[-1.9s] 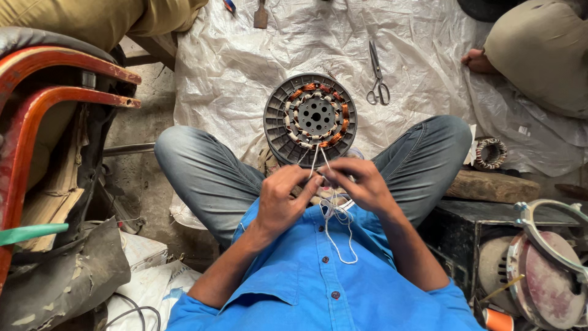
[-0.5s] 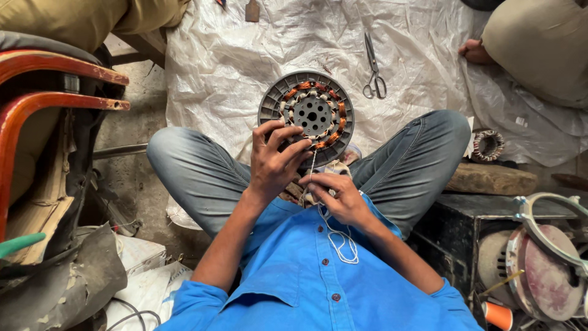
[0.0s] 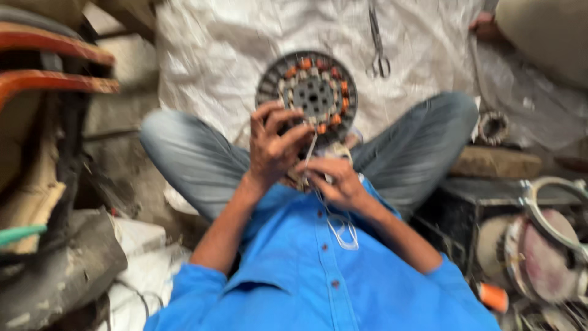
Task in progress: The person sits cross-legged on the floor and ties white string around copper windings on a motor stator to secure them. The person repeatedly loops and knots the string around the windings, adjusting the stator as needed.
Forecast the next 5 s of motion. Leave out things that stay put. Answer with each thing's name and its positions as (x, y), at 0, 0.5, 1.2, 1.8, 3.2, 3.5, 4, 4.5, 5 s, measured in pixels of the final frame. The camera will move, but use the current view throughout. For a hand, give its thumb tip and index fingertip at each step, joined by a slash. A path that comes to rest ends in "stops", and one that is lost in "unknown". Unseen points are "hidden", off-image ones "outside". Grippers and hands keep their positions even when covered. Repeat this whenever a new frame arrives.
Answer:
white string: (323, 202) (318, 187) (344, 141) (312, 182) (289, 149) (244, 138) (281, 145) (281, 144) (275, 140)
left hand: (307, 141)/(307, 131) (309, 184)/(313, 176) (284, 157)/(276, 163) (303, 193)/(311, 187) (319, 194)/(314, 180) (111, 126)/(125, 136) (313, 175)/(313, 166) (269, 157)/(267, 144) (323, 171)/(324, 163)
right hand: (305, 173)/(296, 168) (330, 204)/(323, 200) (429, 113)/(436, 110) (324, 190)/(323, 181) (325, 180)/(325, 171) (384, 146)/(386, 139) (333, 171)/(332, 161) (364, 153)/(360, 142) (352, 150)/(347, 139)

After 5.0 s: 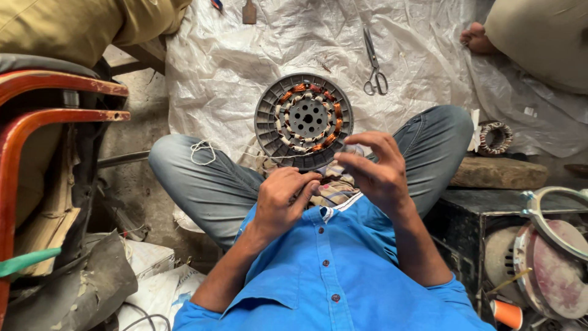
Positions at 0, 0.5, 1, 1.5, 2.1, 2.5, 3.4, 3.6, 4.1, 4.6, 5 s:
white string: (271, 157) (272, 158) (239, 151) (205, 150) (204, 151) stops
left hand: (319, 185)/(319, 177) (336, 184)/(336, 177) (308, 176)/(316, 159) (315, 146)/(312, 138) (310, 153)/(307, 138) (311, 155)/(308, 139) (316, 157)/(317, 149) (315, 158)/(317, 150) (320, 160)/(317, 151) (318, 154)/(316, 144) (315, 160)/(320, 150)
right hand: (345, 164)/(339, 153) (339, 158)/(334, 151) (331, 173)/(332, 163) (327, 147)/(331, 142) (330, 138)/(334, 132) (327, 138)/(331, 133) (316, 127)/(317, 121) (318, 127)/(319, 123) (325, 129)/(326, 123) (324, 130)/(325, 122) (331, 131)/(332, 126)

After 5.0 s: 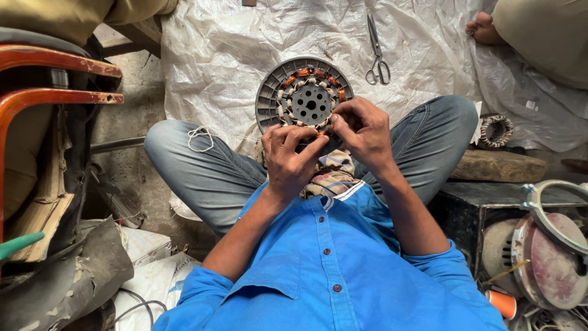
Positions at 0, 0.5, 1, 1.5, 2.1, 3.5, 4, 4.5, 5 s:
white string: (202, 139) (249, 139) (302, 184) (302, 167) (312, 178) (309, 176) (332, 186) (310, 175) (325, 182)
left hand: (318, 148)/(324, 138) (320, 166)/(318, 161) (335, 197)/(340, 174) (318, 179)/(333, 162) (336, 217)/(344, 216) (323, 205)/(331, 214) (320, 176)/(334, 167) (326, 209)/(340, 207) (329, 204)/(338, 207)
right hand: (335, 118)/(336, 113) (322, 142)/(325, 131) (321, 239)/(311, 231) (350, 205)/(346, 200) (326, 172)/(323, 165) (343, 150)/(341, 160) (362, 240)/(361, 240) (330, 160)/(324, 155) (347, 154)/(346, 165)

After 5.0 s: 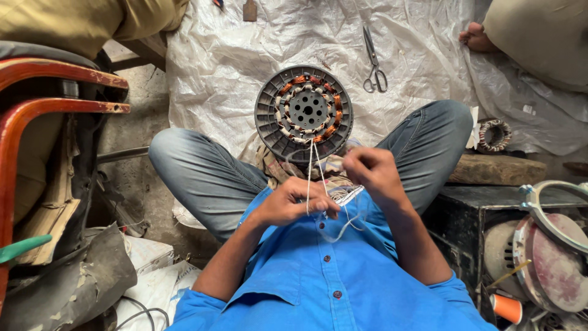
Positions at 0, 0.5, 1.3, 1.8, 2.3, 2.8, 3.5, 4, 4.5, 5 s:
white string: (322, 184) (321, 179) (308, 180) (321, 172) (316, 169) (312, 171) (357, 164) (334, 182) (336, 192) (336, 192)
left hand: (326, 205)/(335, 207) (296, 160)/(296, 149) (353, 258)/(365, 252) (311, 146)/(315, 132) (308, 147)/(313, 140) (303, 146)/(310, 139) (319, 191)/(306, 184) (317, 186)/(312, 167) (318, 167)/(316, 159) (307, 151)/(311, 165)
right hand: (344, 156)/(343, 167) (332, 208)/(324, 208) (315, 177)/(308, 171) (317, 177)/(315, 167) (323, 184)/(312, 174) (317, 188)/(307, 178) (424, 145)/(417, 132) (352, 168)/(347, 159) (335, 167)/(334, 154) (332, 140)/(341, 137)

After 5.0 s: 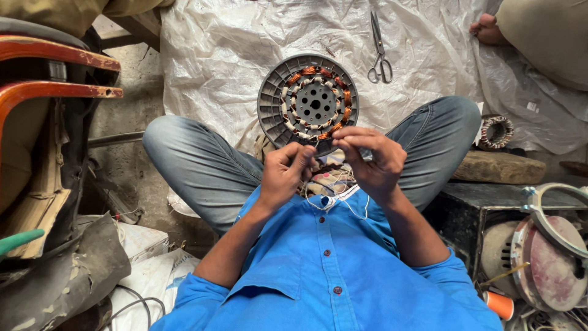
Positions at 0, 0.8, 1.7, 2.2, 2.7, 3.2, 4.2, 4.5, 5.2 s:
white string: (340, 195) (335, 195) (335, 196) (321, 175) (319, 171) (332, 162) (299, 172) (295, 175) (318, 177)
left hand: (310, 151)/(313, 164) (317, 158)/(313, 157) (323, 171)/(320, 165) (323, 198)/(335, 181) (312, 222)/(328, 205) (300, 200)/(310, 191) (313, 218)/(337, 168) (301, 223)/(313, 214) (337, 220)/(354, 218)
right hand: (338, 142)/(349, 139) (335, 119)/(339, 118) (325, 157)/(330, 139) (345, 191)/(344, 179) (338, 159)/(345, 151) (344, 172)/(339, 166) (331, 185)/(341, 165) (315, 183)/(318, 169) (331, 167)/(331, 157)

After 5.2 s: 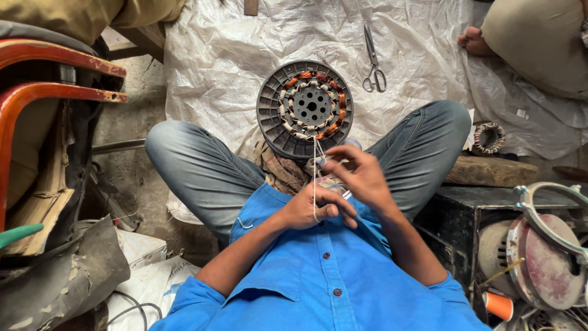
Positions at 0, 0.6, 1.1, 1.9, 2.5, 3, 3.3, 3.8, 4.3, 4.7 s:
white string: (315, 175) (319, 174) (328, 176) (333, 186) (313, 173) (324, 173) (321, 167) (333, 185) (321, 173) (317, 173)
left hand: (333, 213)/(350, 214) (332, 184)/(339, 195) (323, 177)/(338, 189) (321, 170)/(339, 183) (336, 200)/(343, 213) (333, 193)/(337, 199) (310, 161)/(316, 157) (348, 228)/(352, 220) (340, 224)/(355, 217) (308, 147)/(310, 135)
right hand: (327, 166)/(327, 157) (371, 195)/(369, 198) (345, 193)/(342, 190) (361, 244)/(360, 242) (339, 170)/(334, 172) (334, 156)/(328, 163) (330, 172)/(325, 173) (364, 162)/(352, 171) (323, 168)/(315, 165) (321, 172)/(314, 170)

